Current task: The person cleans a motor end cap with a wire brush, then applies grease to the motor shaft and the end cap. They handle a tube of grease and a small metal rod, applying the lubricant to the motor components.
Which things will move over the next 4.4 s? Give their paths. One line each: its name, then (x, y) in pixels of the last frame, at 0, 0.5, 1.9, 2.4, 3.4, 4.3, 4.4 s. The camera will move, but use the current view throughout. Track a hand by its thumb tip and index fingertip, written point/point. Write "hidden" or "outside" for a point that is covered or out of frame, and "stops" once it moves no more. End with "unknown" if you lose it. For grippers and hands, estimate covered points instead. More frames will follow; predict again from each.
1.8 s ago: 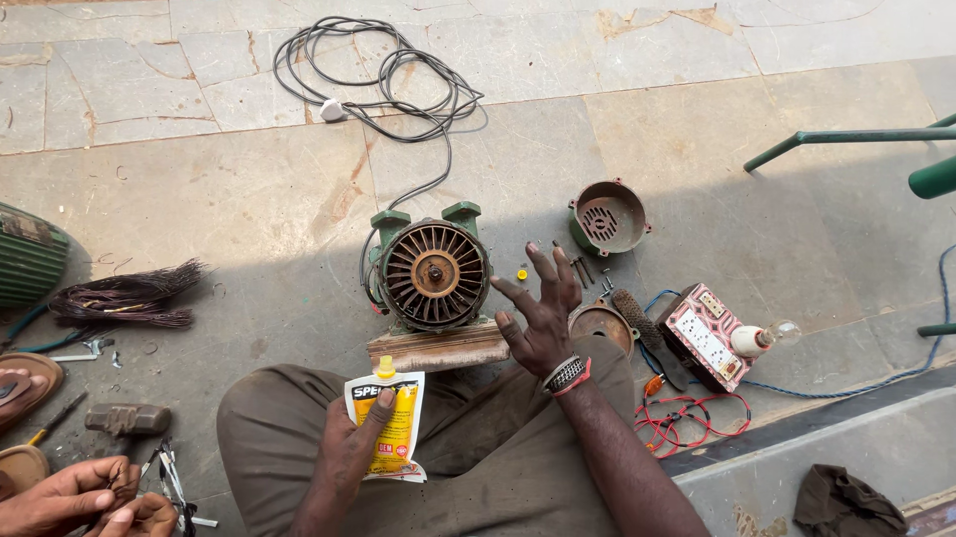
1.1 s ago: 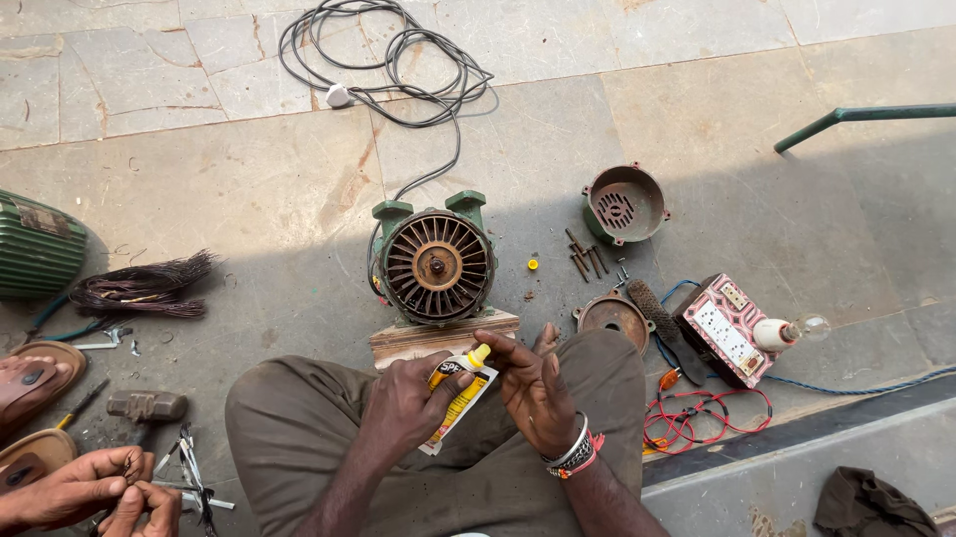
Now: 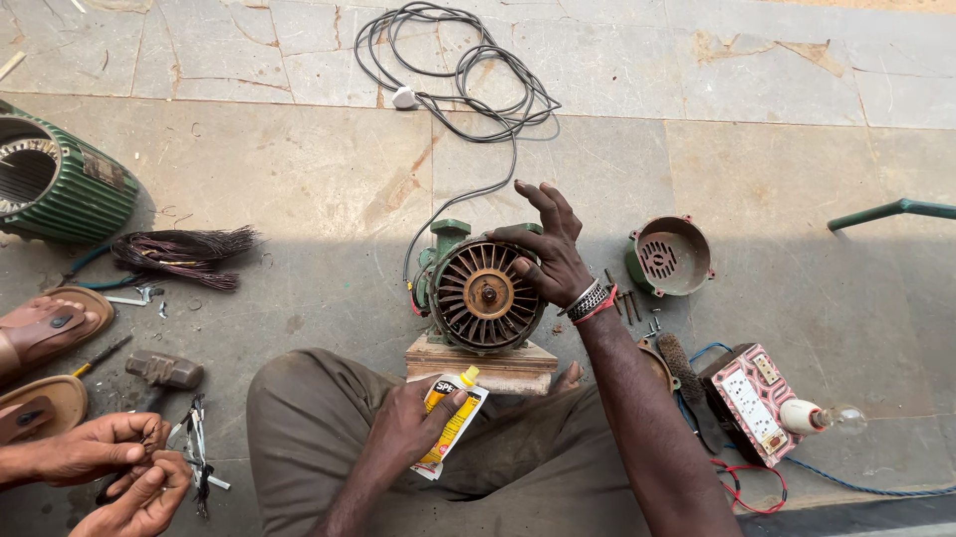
yellow and white grease pouch: (447, 421) (445, 420) (430, 426) (424, 423) (427, 403) (409, 436) (409, 436)
left hand: (463, 391)/(449, 400) (460, 390)/(446, 401) (444, 395)/(436, 407) (440, 392)/(433, 398) (434, 377)/(413, 338) (418, 400)/(389, 347) (419, 402)/(390, 346)
right hand: (516, 265)/(498, 238) (500, 271)/(488, 229) (487, 245)/(479, 228) (522, 259)/(508, 234) (527, 327)/(523, 269) (463, 389)/(454, 358) (493, 386)/(484, 362)

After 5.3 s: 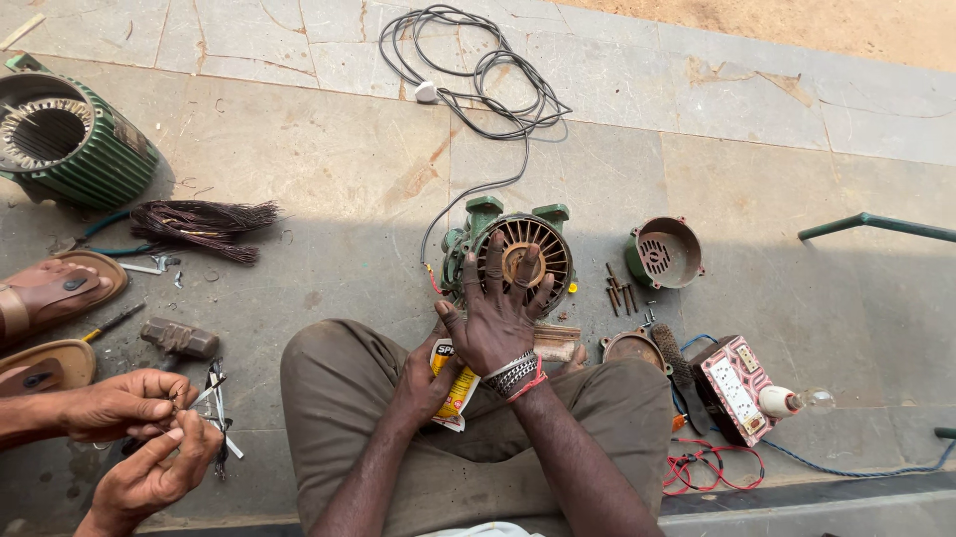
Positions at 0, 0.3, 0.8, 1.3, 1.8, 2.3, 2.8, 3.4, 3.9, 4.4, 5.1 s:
yellow and white grease pouch: (453, 385) (456, 381) (454, 383) (458, 379) (465, 370) (472, 376) (469, 379) (472, 398) (494, 408) (525, 428) (524, 461)
rusty round motor end cap: (633, 358) (633, 358) (633, 358) (633, 358) (633, 358) (633, 358) (633, 358) (633, 358) (636, 355) (655, 355) (674, 427)
left hand: (471, 348)/(458, 302) (472, 346)/(447, 297) (475, 345)/(464, 317) (479, 343)/(456, 295) (487, 335)/(466, 297) (491, 338)/(467, 294) (491, 340)/(471, 297) (486, 372)/(475, 332) (518, 399)/(504, 376) (539, 424)/(527, 405) (535, 452)/(535, 441)
right hand: (441, 308)/(471, 253) (501, 356)/(506, 315) (440, 304)/(471, 253) (576, 304)/(563, 298) (584, 273)/(572, 235) (536, 335)/(530, 313) (525, 342)/(519, 313) (701, 359)/(732, 342) (664, 347)/(692, 314) (651, 356)/(697, 312) (657, 473)/(739, 386)

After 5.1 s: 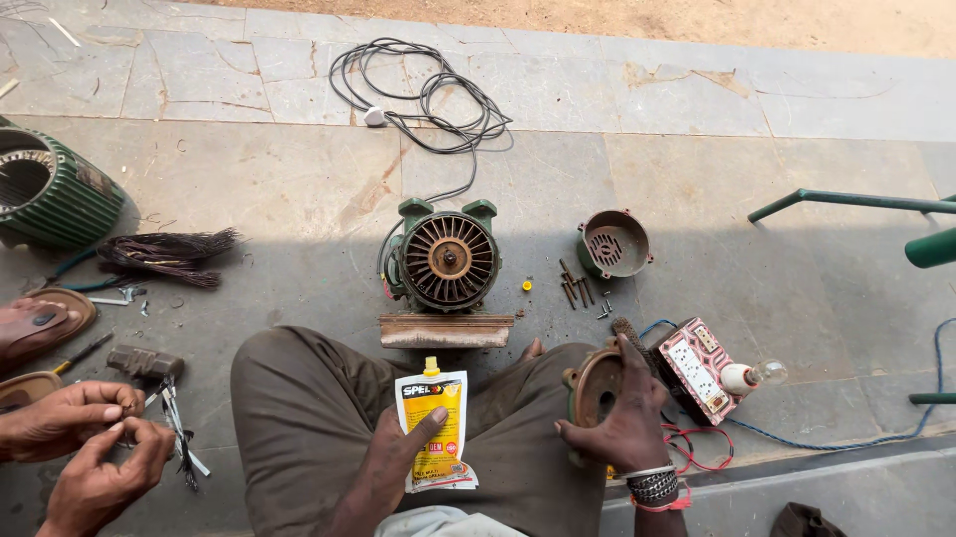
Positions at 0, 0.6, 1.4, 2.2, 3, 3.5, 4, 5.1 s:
yellow and white grease pouch: (433, 427) (362, 439) (391, 443) (432, 386) (443, 396) (437, 396) (437, 394) (640, 321)
rusty round motor end cap: (597, 394) (540, 368) (545, 297) (536, 301) (542, 310) stops
left hand: (440, 415)/(447, 409) (342, 434)/(352, 424) (411, 417)/(414, 401) (439, 330)/(439, 346) (454, 363)/(448, 362) (448, 361)/(438, 370) (445, 364)/(439, 370) (600, 316)/(577, 290)
right hand: (565, 429)/(631, 340) (515, 420)/(526, 317) (516, 296)/(568, 244) (524, 245)/(556, 229) (538, 346)/(463, 334) (533, 344)/(458, 335) (528, 345)/(459, 339) (665, 299)/(715, 288)

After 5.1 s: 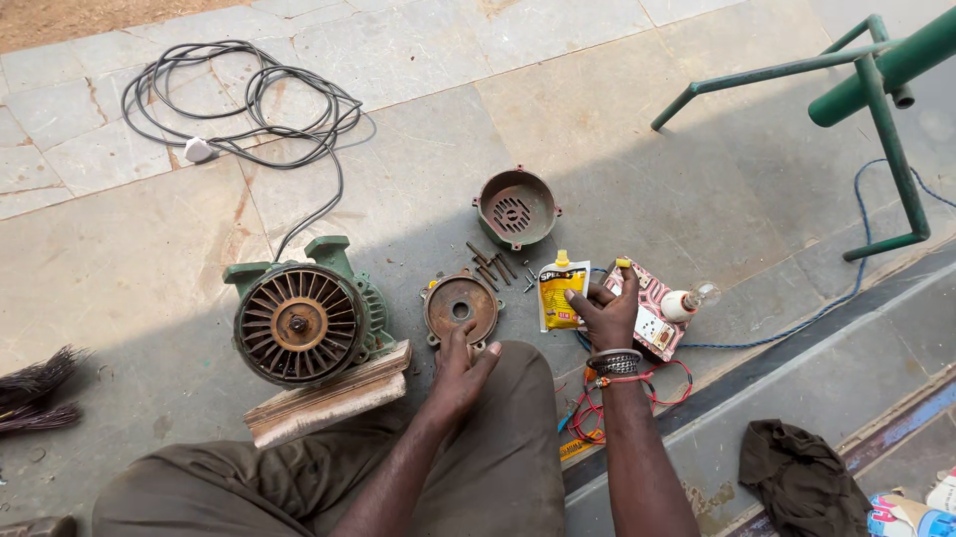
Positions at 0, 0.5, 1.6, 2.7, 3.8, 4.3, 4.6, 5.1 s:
yellow and white grease pouch: (563, 294) (533, 256) (524, 264) stops
rusty round motor end cap: (460, 310) (467, 305) (478, 260) outside outside outside (354, 529) (354, 520)
left hand: (497, 341)/(469, 311) (484, 316)/(441, 309) (457, 253)/(435, 268) outside outside outside outside outside
right hand: (566, 289)/(617, 254) (546, 230)/(595, 206) (516, 265)/(537, 187) outside outside outside outside outside

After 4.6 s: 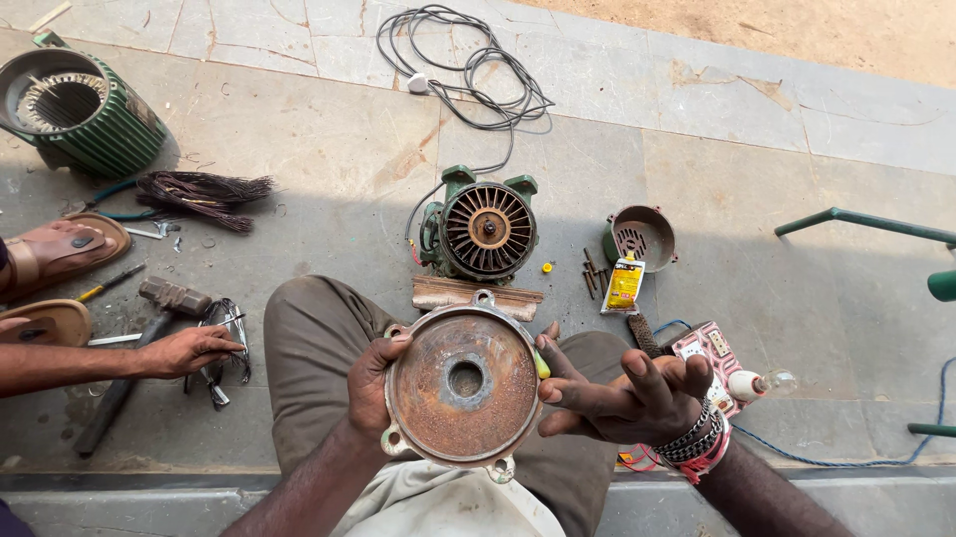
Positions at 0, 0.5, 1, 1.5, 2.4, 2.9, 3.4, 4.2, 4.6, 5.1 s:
rusty round motor end cap: (465, 382) (474, 370) (469, 381) (469, 405) (468, 387) (478, 381) (476, 382) (485, 388) (489, 386) (492, 375)
left hand: (402, 340)/(429, 338) (414, 327)/(454, 324) (408, 336)/(445, 336) (411, 346)/(450, 351) (401, 330)/(440, 331) (404, 327)/(439, 333) (402, 330)/(441, 328) (415, 335)/(454, 332) (422, 340)/(458, 335) (419, 344)/(453, 333)
right hand: (538, 422)/(545, 336) (566, 414)/(546, 390) (554, 435)/(533, 367) (563, 379)/(525, 436) (588, 462)/(558, 361) (594, 458)/(573, 363) (602, 455)/(578, 366) (592, 397)/(604, 386) (641, 442)/(601, 370) (603, 455)/(598, 363)

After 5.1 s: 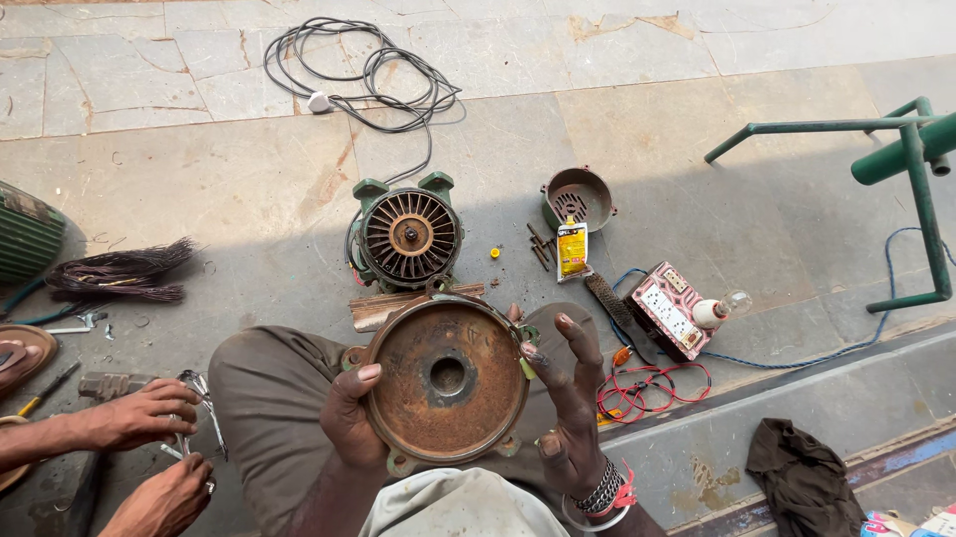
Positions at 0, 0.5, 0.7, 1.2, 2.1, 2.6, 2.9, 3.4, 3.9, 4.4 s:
rusty round motor end cap: (447, 379) (451, 358) (485, 364) (489, 390) (461, 381) (457, 383) (449, 381) (444, 381) (435, 383) (421, 361)
left hand: (364, 370)/(398, 349) (370, 385)/(405, 355) (369, 393)/(448, 349) (366, 392)/(441, 354) (369, 381)/(422, 352) (366, 380)/(423, 362) (360, 373)/(408, 351) (351, 375)/(399, 359) (341, 368)/(376, 360) (340, 376)/(382, 337)
right hand: (546, 435)/(529, 344) (556, 424)/(540, 337) (599, 389)/(552, 318) (624, 409)/(552, 296) (591, 439)/(558, 341) (625, 404)/(539, 344) (629, 414)/(542, 347) (631, 407)/(544, 329) (568, 422)/(506, 324) (635, 442)/(518, 365)

